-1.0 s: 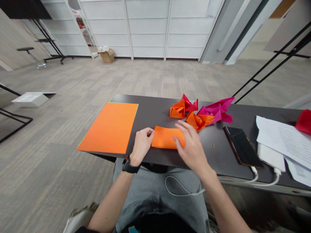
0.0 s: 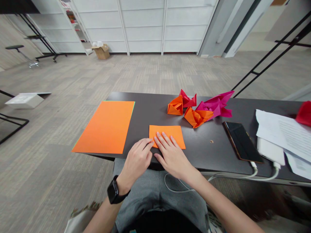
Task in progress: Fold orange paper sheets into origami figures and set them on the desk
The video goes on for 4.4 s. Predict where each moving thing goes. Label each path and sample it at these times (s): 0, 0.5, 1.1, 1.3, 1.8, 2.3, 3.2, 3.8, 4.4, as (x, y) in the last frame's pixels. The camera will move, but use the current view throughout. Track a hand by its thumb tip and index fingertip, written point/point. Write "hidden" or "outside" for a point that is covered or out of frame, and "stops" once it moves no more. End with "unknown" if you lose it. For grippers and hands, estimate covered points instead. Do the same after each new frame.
folded orange paper sheet: (167, 137) (167, 137) (167, 137) (167, 137) (167, 137) (167, 137) (165, 140) (168, 136) (169, 147)
left hand: (147, 149)/(156, 142) (147, 155)/(155, 146) (146, 154)/(152, 148) (145, 154)/(151, 148) (146, 149)/(149, 143) (155, 148)/(159, 137) (153, 144)/(149, 126) (155, 146)/(147, 129) (147, 145)/(143, 135)
right hand: (156, 154)/(154, 138) (156, 154)/(154, 138) (156, 154)/(154, 138) (156, 154)/(154, 138) (156, 154)/(154, 138) (157, 155)/(157, 136) (179, 136)/(181, 120) (189, 139)/(185, 138) (202, 145)/(194, 148)

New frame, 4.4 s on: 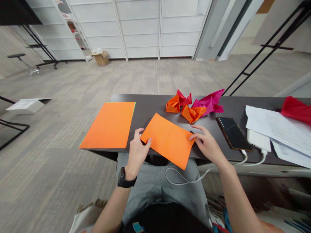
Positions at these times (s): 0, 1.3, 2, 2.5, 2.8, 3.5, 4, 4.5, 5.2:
folded orange paper sheet: (168, 140) (164, 137) (171, 153) (172, 140) (169, 139) (172, 140) (173, 151) (173, 152) (170, 139)
left hand: (149, 139)/(144, 130) (154, 160)/(163, 154) (152, 155)/(157, 153) (153, 150)/(153, 150) (152, 149)/(150, 147) (154, 153)/(153, 148) (152, 156)/(154, 156) (150, 158)/(156, 157) (151, 152)/(152, 155)
right hand: (198, 137)/(191, 141) (174, 160)/(162, 152) (192, 185)/(179, 153) (185, 147)/(184, 144) (185, 144)/(185, 132) (189, 147)/(188, 139) (190, 152)/(192, 153) (190, 152)/(191, 153) (183, 142)/(187, 148)

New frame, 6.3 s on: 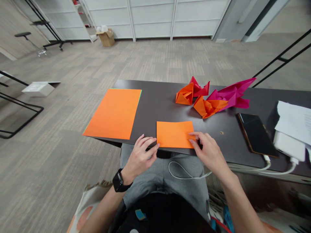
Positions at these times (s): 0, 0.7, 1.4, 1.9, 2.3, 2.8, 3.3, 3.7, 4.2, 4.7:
folded orange paper sheet: (176, 135) (175, 135) (177, 134) (176, 135) (175, 136) (177, 141) (175, 142) (175, 143) (175, 143) (174, 135)
left hand: (154, 150)/(161, 146) (155, 152)/(163, 146) (158, 156)/(165, 145) (155, 155)/(161, 148) (162, 155)/(169, 145) (159, 156)/(168, 152) (158, 153)/(164, 151) (157, 153)/(164, 150) (157, 153)/(164, 152) (159, 142)/(162, 142)
right hand: (191, 139)/(189, 135) (191, 140)/(187, 139) (169, 161)/(166, 143) (196, 163)/(190, 146) (197, 163)/(191, 146) (176, 157)/(171, 141) (178, 155)/(168, 147) (179, 155)/(169, 147) (178, 155)/(169, 148) (168, 152)/(166, 136)

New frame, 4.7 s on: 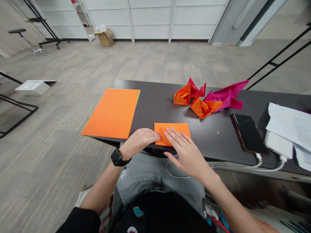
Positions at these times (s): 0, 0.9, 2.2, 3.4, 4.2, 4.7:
folded orange paper sheet: (173, 135) (173, 134) (172, 134) (172, 137) (182, 149) (182, 140)
left hand: (157, 141)/(161, 141) (148, 145)/(161, 143) (153, 154)/(160, 146) (159, 142)/(159, 126) (161, 156)/(171, 150) (158, 154)/(166, 147)
right hand: (166, 151)/(164, 135) (164, 154)/(160, 137) (172, 157)/(169, 138) (180, 137)/(183, 120) (208, 160)/(196, 152) (194, 163)/(178, 151)

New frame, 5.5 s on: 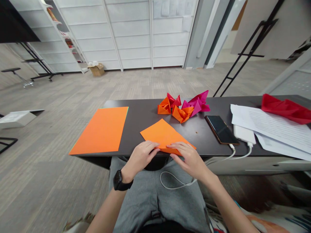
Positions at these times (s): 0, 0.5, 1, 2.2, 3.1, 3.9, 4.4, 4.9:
left hand: (158, 150)/(160, 148) (157, 149)/(159, 146) (155, 150)/(157, 146) (155, 149)/(159, 147) (163, 158)/(167, 150) (162, 153)/(165, 144) (163, 153)/(166, 144) (163, 157)/(165, 145)
right hand: (172, 155)/(167, 150) (174, 141)/(173, 134) (173, 144)/(173, 134) (173, 150)/(171, 143) (176, 146)/(167, 140) (175, 147)/(165, 141) (174, 149)/(164, 141) (176, 152)/(168, 145)

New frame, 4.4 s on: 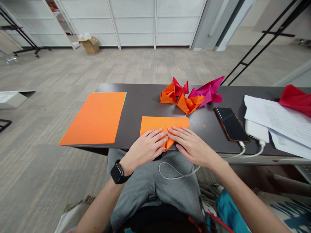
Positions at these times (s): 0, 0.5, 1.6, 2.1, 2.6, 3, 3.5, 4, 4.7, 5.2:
left hand: (165, 149)/(169, 138) (164, 153)/(168, 140) (161, 152)/(169, 147) (161, 152)/(167, 146) (161, 152)/(168, 148) (160, 151)/(168, 146) (160, 151)/(169, 146) (161, 152)/(169, 146) (168, 156)/(173, 144) (169, 157)/(173, 145)
right hand: (178, 144)/(167, 135) (180, 148)/(170, 140) (176, 144)/(168, 138) (175, 143)/(168, 137) (175, 145)/(167, 136) (175, 145)/(166, 137) (175, 145)/(167, 137) (175, 145)/(167, 136) (175, 145)/(167, 137) (177, 144)/(168, 132)

